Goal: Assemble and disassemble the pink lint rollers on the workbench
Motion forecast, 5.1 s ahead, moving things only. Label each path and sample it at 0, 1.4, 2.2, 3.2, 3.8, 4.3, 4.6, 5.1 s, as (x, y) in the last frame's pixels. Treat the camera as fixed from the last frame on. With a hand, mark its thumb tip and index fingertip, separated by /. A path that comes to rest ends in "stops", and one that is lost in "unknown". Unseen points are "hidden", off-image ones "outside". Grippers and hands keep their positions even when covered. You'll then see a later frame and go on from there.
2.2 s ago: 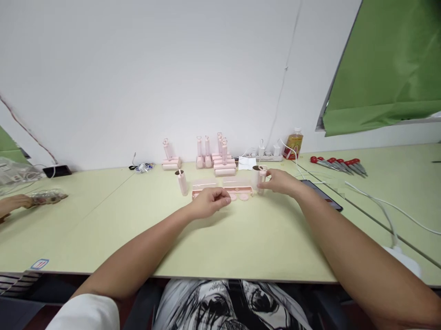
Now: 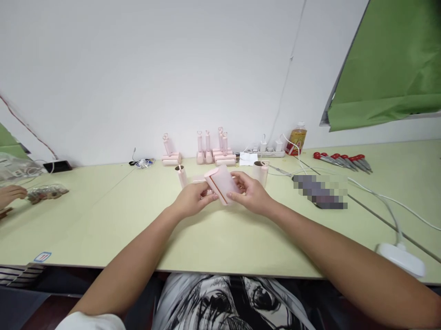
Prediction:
pink lint roller frame: (218, 186) (199, 174) (219, 180) (212, 179) (219, 186) (222, 187) (223, 188) (226, 182)
white adhesive paper roll: (225, 182) (201, 166) (216, 172) (211, 169) (222, 178) (230, 182) (231, 183) (236, 179)
translucent roller cover: (227, 182) (205, 199) (220, 214) (215, 208) stops
clear pink roller handle: (198, 181) (194, 185) (210, 206) (201, 203) (207, 196) (207, 191) (206, 189) (206, 184)
pink hanging loop plug: hidden hidden (206, 226) (196, 219) hidden hidden hidden hidden
left hand: (217, 195)/(208, 199) (204, 176)/(204, 181) (215, 181)/(220, 191) (211, 180)/(213, 191) (221, 191)/(219, 194) (222, 196)/(222, 196) (220, 195)/(221, 197) (211, 185)/(212, 180)
right hand: (229, 193)/(229, 175) (218, 210)/(213, 188) (216, 230)/(229, 230) (230, 200)/(229, 199) (236, 175)/(235, 184) (225, 194)/(226, 186) (225, 194)/(226, 189) (228, 188)/(231, 184)

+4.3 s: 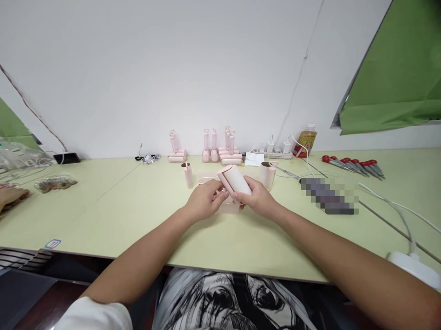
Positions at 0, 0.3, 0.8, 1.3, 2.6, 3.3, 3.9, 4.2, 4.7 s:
pink lint roller frame: (229, 186) (229, 187) (233, 181) (227, 191) (232, 203) (232, 200) (231, 196) (231, 196) (241, 185)
white adhesive paper roll: (237, 182) (238, 183) (243, 178) (237, 186) (234, 194) (233, 192) (233, 188) (233, 187) (250, 166)
clear pink roller handle: (213, 190) (213, 187) (213, 183) (199, 204) (222, 224) stops
pink hanging loop plug: hidden hidden hidden (185, 214) (253, 209) stops
left hand: (229, 195)/(228, 195) (226, 194)/(227, 196) (217, 183)/(218, 179) (222, 196)/(220, 195) (225, 199)/(213, 191) (223, 194)/(211, 190) (222, 186)/(210, 188) (222, 184)/(209, 191) (220, 213)/(216, 207)
right hand: (231, 193)/(232, 186) (232, 193)/(232, 188) (235, 187)/(237, 183) (232, 198)/(231, 189) (231, 205)/(226, 191) (230, 198)/(227, 190) (229, 192)/(228, 186) (231, 188)/(231, 184) (256, 166)/(252, 166)

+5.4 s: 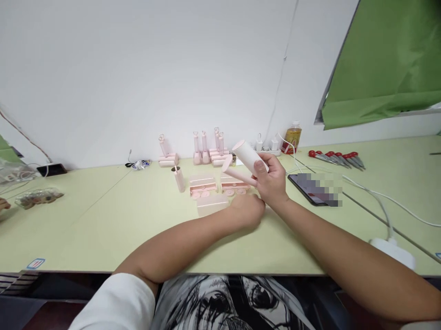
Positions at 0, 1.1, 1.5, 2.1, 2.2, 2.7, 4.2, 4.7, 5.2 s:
pink lint roller frame: (238, 175) (216, 219) (218, 218) (221, 211) stops
white adhesive paper roll: (251, 158) (234, 172) (232, 174) (235, 173) (235, 172) (228, 180) (215, 191) (214, 187) (237, 176)
translucent roller cover: (212, 205) (212, 205) (214, 205) (220, 200) stops
round pink end cap: (238, 146) (223, 161) (220, 164) (223, 161) (223, 162) (213, 173) (196, 187) (195, 184) (200, 186)
left hand: (255, 215)/(257, 212) (205, 233)/(199, 229) (211, 232)/(208, 230) (220, 212)/(223, 194) (222, 209)/(224, 193) (215, 195)/(212, 180) (208, 193)/(195, 182) (207, 185)/(191, 180) (211, 184)/(198, 184)
right hand: (256, 161)/(255, 158) (240, 171)/(235, 171) (238, 172)/(233, 173) (240, 170)/(235, 171) (240, 171)/(235, 171) (232, 177)/(229, 180) (232, 194)/(220, 185) (228, 187)/(223, 184) (247, 167)/(248, 171)

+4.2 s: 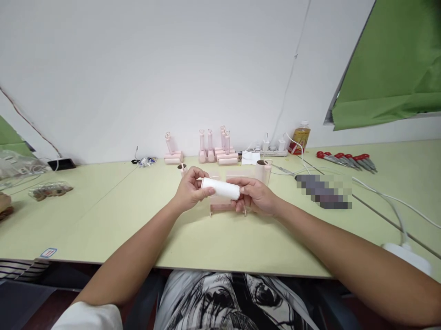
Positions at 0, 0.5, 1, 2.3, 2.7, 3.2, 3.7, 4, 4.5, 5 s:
white adhesive paper roll: (221, 189) (220, 185) (244, 175) (250, 190) stops
round pink end cap: (203, 184) (201, 181) (206, 184) (227, 188) (232, 198) (222, 203) (224, 219) (225, 228) hidden hidden
round pink end cap: (241, 192) (244, 196) hidden (253, 188) (239, 202) (229, 201) (229, 240) (233, 224) (235, 219) (235, 219)
left hand: (214, 191)/(201, 179) (214, 183)/(197, 177) (217, 182)/(204, 182) (224, 195)/(229, 189) (236, 209)/(238, 198) (228, 211)/(228, 209) (221, 222)/(215, 226) (222, 233)/(217, 233) (238, 233)/(235, 236) (230, 225)/(230, 227)
right hand: (239, 193)/(226, 184) (234, 186)/(230, 183) (254, 166)/(255, 170) (248, 169)/(241, 174) (233, 182)/(226, 187) (229, 201)/(228, 197) (236, 243)/(238, 244) (240, 222)/(241, 228) (260, 210)/(273, 210) (271, 216)/(270, 214)

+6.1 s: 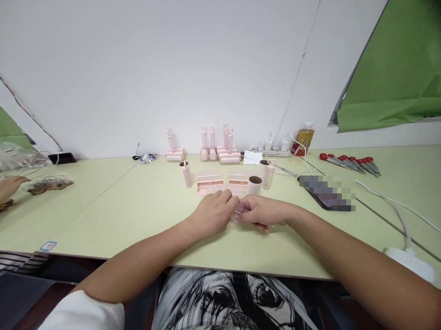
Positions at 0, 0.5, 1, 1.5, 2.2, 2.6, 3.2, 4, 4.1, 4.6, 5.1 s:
clear pink roller handle: (247, 218) (235, 217) (239, 203) (265, 170) (266, 170) (268, 162) (268, 200) (263, 201) stops
pink hanging loop plug: (229, 204) (218, 195) (208, 187) (199, 198) (209, 190) (213, 192) (214, 191) (225, 193) (230, 199) (240, 199) (265, 183)
left hand: (230, 212)/(233, 207) (226, 218)/(224, 217) (218, 187)/(205, 194) (203, 205)/(197, 201) (212, 197)/(208, 191) (218, 198)/(216, 193) (220, 197)/(217, 192) (228, 198)/(225, 202) (231, 205)/(227, 210) (239, 213)/(241, 209) (225, 199)/(227, 202)
right hand: (239, 225)/(246, 222) (239, 228)/(239, 226) (233, 214)/(243, 215) (258, 176)/(259, 177) (265, 174)/(265, 168) (278, 170)/(266, 156) (265, 197)/(264, 192) (266, 175)/(267, 175) (252, 195)/(250, 188) (243, 199)/(244, 202) (262, 182)/(271, 188)

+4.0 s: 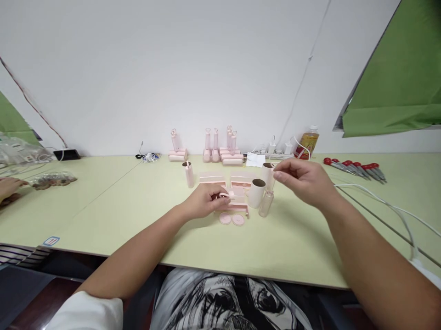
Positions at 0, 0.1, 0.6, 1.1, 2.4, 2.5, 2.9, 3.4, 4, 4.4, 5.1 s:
white adhesive paper roll: (256, 193) (256, 193) (256, 193) (256, 193) (256, 193) (256, 193) (258, 194) (288, 155) (218, 205) (207, 184) (214, 188)
pink hanging loop plug: (228, 194) (232, 200) (243, 201) (268, 186) (270, 190) stops
round pink end cap: (238, 220) (238, 220) (238, 220) (238, 220) (238, 220) (238, 220) (238, 220) (238, 220) (238, 220) (237, 220) (239, 235)
left hand: (230, 200)/(227, 204) (234, 207)/(229, 211) (242, 215)/(243, 211) (228, 200)/(230, 203) (225, 196)/(226, 201) (225, 196)/(226, 201) (227, 202)/(228, 206) (228, 200)/(229, 201) (236, 221)/(230, 188) (221, 189)/(213, 186) (225, 196)/(221, 189)
right hand: (270, 178)/(270, 178) (256, 198)/(253, 190) (246, 201)/(247, 205) (266, 185)/(274, 191) (269, 167)/(258, 185) (269, 167)/(258, 186) (266, 169)/(262, 190) (316, 154)/(302, 164) (248, 203)/(230, 200) (243, 224)/(240, 230) (244, 241)/(237, 238)

